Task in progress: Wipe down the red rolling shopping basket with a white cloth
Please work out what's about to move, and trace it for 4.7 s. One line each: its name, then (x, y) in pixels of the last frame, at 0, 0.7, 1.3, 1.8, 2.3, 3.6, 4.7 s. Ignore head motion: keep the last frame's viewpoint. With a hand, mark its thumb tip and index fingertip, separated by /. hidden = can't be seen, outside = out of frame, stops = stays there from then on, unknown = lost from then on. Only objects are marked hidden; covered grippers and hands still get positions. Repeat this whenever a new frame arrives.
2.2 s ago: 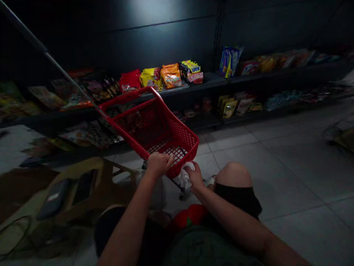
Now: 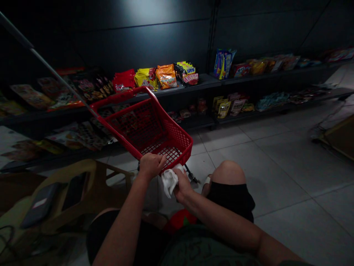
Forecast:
red rolling shopping basket: (149, 135) (150, 134) (149, 137) (144, 137) (144, 138) (151, 151) (163, 156)
white cloth: (170, 180) (181, 169) (190, 166) (189, 164) hidden (188, 162) (137, 141)
left hand: (166, 156)/(161, 164) (167, 156)/(162, 165) (166, 159)/(161, 167) (166, 160)/(160, 169) (166, 162)/(160, 172) (156, 179)/(151, 186) (135, 156)/(131, 148)
right hand: (174, 169)/(174, 166) (182, 162)/(186, 157) (188, 159)/(192, 156) (189, 157)/(191, 155) unknown

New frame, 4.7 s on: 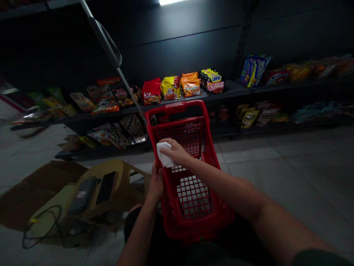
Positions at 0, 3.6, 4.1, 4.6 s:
red rolling shopping basket: (187, 170) (196, 160) stops
white cloth: (165, 154) (184, 194) (181, 193) (186, 212)
left hand: (161, 168)/(157, 158) (168, 145)/(164, 138) stops
right hand: (162, 152)/(160, 145) (179, 189)/(177, 184) (172, 185)/(172, 182) (175, 209)/(176, 205)

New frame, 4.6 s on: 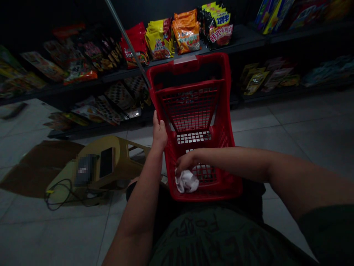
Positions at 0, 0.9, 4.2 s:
red rolling shopping basket: (194, 131) (190, 132) (184, 142)
white cloth: (187, 181) (201, 187) (193, 187)
left hand: (162, 119)/(156, 109) (161, 122)/(154, 112) (156, 131)/(146, 119)
right hand: (176, 179)/(176, 175) (211, 190)/(206, 189) (192, 192)/(186, 188)

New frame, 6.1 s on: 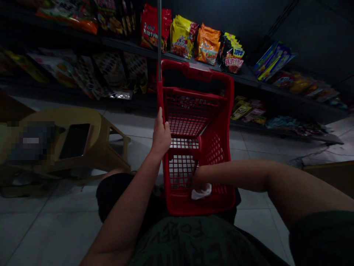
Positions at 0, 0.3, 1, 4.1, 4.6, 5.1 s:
red rolling shopping basket: (194, 140) (193, 140) (193, 142) (195, 147) (196, 151) (194, 152)
white cloth: hidden hidden hidden hidden (180, 124) (200, 110)
left hand: (167, 123)/(163, 107) (167, 122)/(163, 106) (166, 123)/(161, 106) (182, 138)/(189, 131) stops

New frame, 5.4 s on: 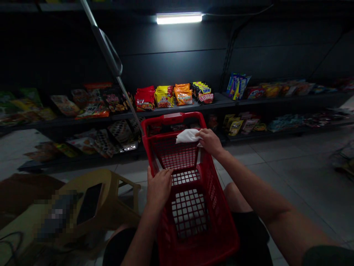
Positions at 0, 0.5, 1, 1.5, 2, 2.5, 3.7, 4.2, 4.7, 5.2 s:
red rolling shopping basket: (186, 185) (187, 186) (192, 183) (189, 188) (186, 188) (185, 189) (181, 188) (182, 187) (181, 172) (179, 160)
white cloth: (188, 136) (196, 168) (197, 166) (196, 168) (196, 178) (193, 178) (166, 148) (166, 144) (213, 102) (190, 92)
left hand: (171, 176)/(175, 170) (182, 163)/(177, 154) unknown
right hand: (199, 143)/(194, 139) (203, 160)/(199, 160) (204, 158)/(199, 158) (206, 160)/(201, 160) (205, 202)/(189, 183) (205, 195)/(185, 186) (165, 156)/(156, 154) (166, 147)/(159, 145) (218, 105)/(215, 102) (190, 96)/(187, 88)

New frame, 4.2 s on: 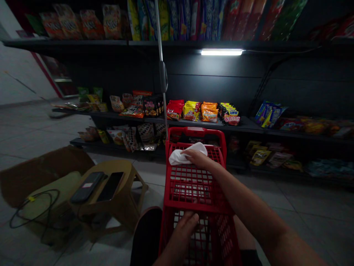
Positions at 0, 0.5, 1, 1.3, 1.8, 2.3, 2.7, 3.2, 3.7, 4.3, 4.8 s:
red rolling shopping basket: (196, 199) (199, 184) (197, 172) (195, 168) (192, 165) (191, 165) stops
white cloth: (187, 154) (241, 127) (221, 114) (217, 115) (218, 107) (192, 103) (179, 116) (197, 120) (207, 129) (207, 137) (186, 137)
left hand: (197, 213)/(201, 204) (200, 142)/(202, 133) (198, 139)/(205, 126) (192, 153)/(196, 140) (187, 155)/(191, 144) stops
right hand: (187, 157)/(181, 153) (246, 131)/(243, 127) (220, 117)/(219, 110) (207, 115)/(205, 109) (211, 108)/(207, 104) (194, 108)/(189, 103) (175, 122)/(174, 119) (192, 123)/(190, 118) (205, 131)/(201, 128) (202, 139)/(198, 137) (184, 142)/(181, 139)

